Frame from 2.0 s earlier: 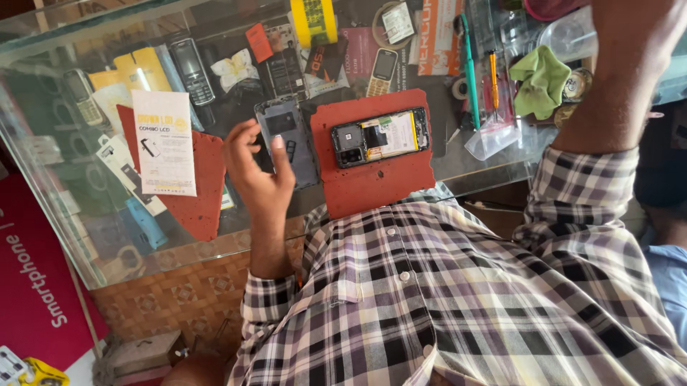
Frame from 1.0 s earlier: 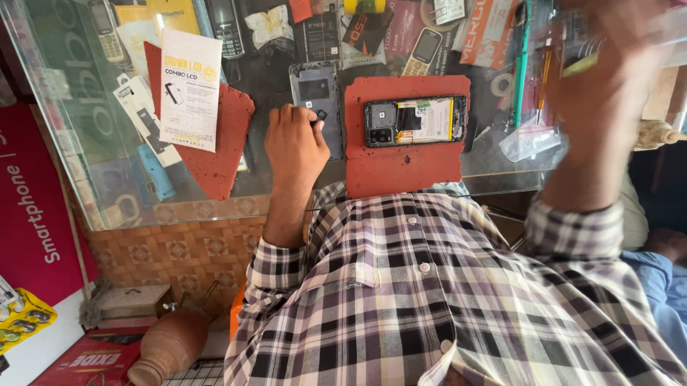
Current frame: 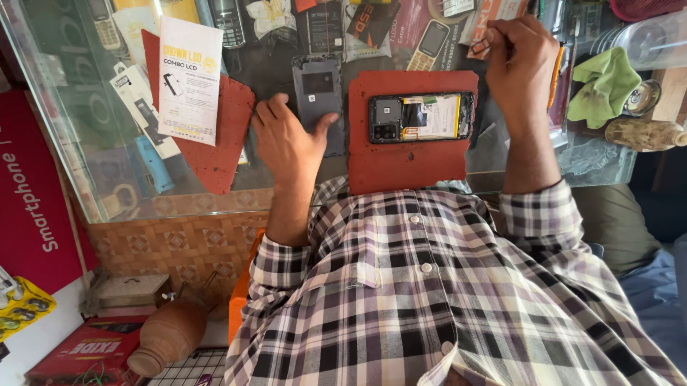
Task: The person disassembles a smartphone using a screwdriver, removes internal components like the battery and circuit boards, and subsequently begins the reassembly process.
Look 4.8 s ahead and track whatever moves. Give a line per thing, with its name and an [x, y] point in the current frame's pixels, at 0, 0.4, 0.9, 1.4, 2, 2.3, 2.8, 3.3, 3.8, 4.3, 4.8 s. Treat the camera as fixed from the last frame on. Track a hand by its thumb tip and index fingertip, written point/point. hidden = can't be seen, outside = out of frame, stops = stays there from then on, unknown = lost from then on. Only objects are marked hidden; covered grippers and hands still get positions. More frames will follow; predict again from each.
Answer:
black smartphone: [421, 118] [421, 118] [421, 118] [421, 118] [421, 118] [421, 118] [414, 118] [423, 113] [458, 113] [439, 134] [431, 132]
dark blue phone back cover: [319, 105] [360, 95] [449, 34] [419, 109] [410, 118] [411, 120] [412, 116] [422, 111] [458, 112] [436, 132] [431, 131]
left hand: [337, 111]/[287, 103] [344, 110]/[330, 103] [339, 86]/[306, 51] [383, 157]/[355, 103] [381, 155]/[369, 100] [382, 151]/[379, 113] [389, 143]/[387, 107] [391, 116]/[413, 104] [436, 113]/[441, 98] [418, 130]/[429, 121] [427, 136]/[422, 126]
right hand: [495, 28]/[489, 27] [452, 82]/[467, 40] [461, 43]/[471, 39] [414, 142]/[424, 102] [408, 151]/[401, 115] [413, 151]/[405, 120] [426, 152]/[408, 116] [434, 123]/[435, 113] [473, 113]/[479, 105] [458, 141]/[474, 127] [443, 154]/[469, 110]

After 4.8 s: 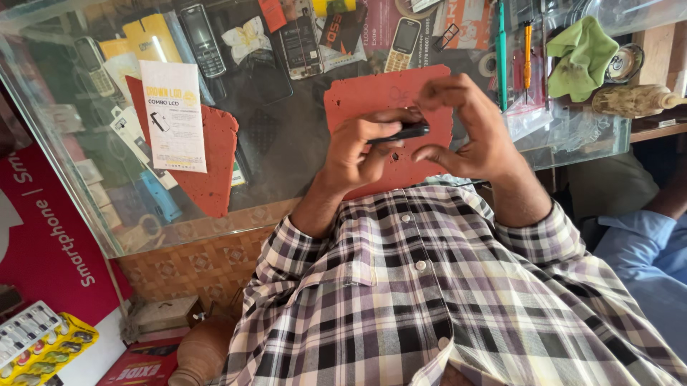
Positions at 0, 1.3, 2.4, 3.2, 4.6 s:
small black SIM tray: [448, 35] [443, 44] [433, 108] hidden hidden
left hand: [397, 136]/[388, 128] [410, 122]/[414, 113] [421, 120]/[409, 115] [414, 119]/[415, 107] [412, 143]/[411, 109]
right hand: [415, 152]/[431, 105] [455, 48]/[446, 42] [463, 118]/[446, 107] [445, 122]/[439, 110] [425, 111]/[431, 98]

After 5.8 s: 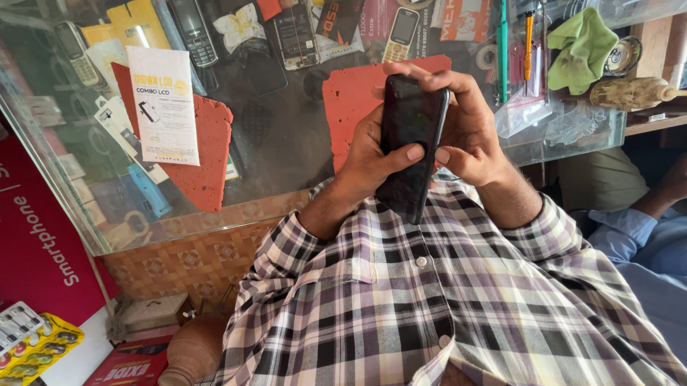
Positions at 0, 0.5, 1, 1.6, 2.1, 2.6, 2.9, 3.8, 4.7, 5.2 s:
black smartphone: [411, 147] [415, 149] [415, 150] [416, 150] [416, 152] [399, 134] [402, 130] [408, 121] [420, 120] [422, 120]
left hand: [421, 146]/[421, 113] [422, 150]/[426, 112] [421, 149]/[426, 112] [421, 151]/[427, 113] [424, 151]/[428, 113] [389, 128]/[398, 100] [378, 140]/[376, 113] [402, 129]/[404, 117] [423, 110]/[417, 106] [424, 107]/[417, 103]
right hand: [436, 152]/[429, 86] [440, 157]/[432, 86] [465, 148]/[435, 78] [438, 157]/[436, 80] [446, 154]/[434, 85] [434, 158]/[432, 83] [445, 138]/[437, 124] [423, 125]/[421, 115] [437, 114]/[437, 108] [436, 112]/[435, 109]

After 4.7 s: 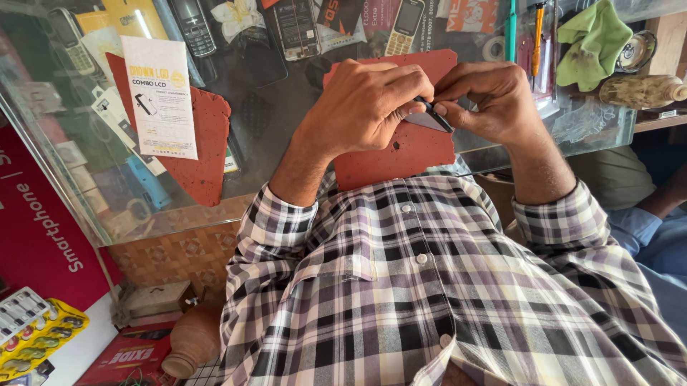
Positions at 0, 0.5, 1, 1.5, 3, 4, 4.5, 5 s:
black smartphone: [423, 114] [425, 114] [423, 112] [424, 110] [436, 85] [434, 71] [440, 81] [419, 89]
left hand: [426, 104]/[419, 99] [427, 101]/[419, 96] [427, 100]/[419, 93] [425, 97]/[414, 89] [438, 106]/[452, 84] [430, 62]/[443, 57] [428, 74]/[450, 68] [399, 75]/[436, 68]
right hand: [440, 108]/[440, 101] [439, 106]/[438, 102] [436, 105]/[438, 104] [446, 97]/[436, 92] [473, 98]/[493, 79] outside outside [521, 127]/[521, 122]

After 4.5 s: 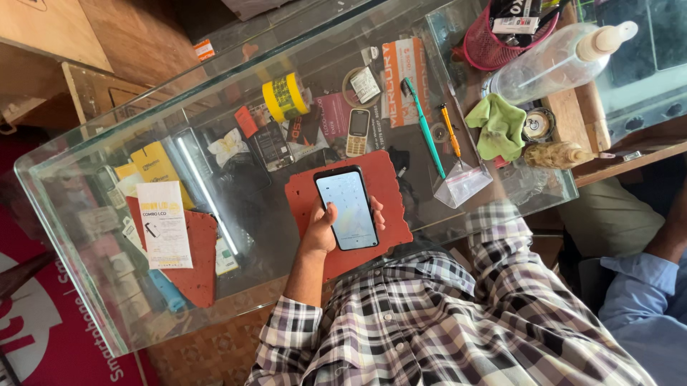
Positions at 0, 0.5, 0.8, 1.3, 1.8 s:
black smartphone: [347, 208] [334, 215] [329, 216] [325, 223] [341, 217]
bunch of colorful rubber bands: hidden [464, 211] [473, 241] [385, 176] [381, 179]
left hand: [328, 210]/[360, 193] [311, 212]/[349, 194] [294, 202]/[348, 193] [283, 211]/[340, 192] [311, 212]/[344, 190]
right hand: [459, 107]/[468, 93] [457, 213]/[457, 208] [480, 251]/[478, 249] [394, 179]/[392, 168] [394, 182]/[392, 177]

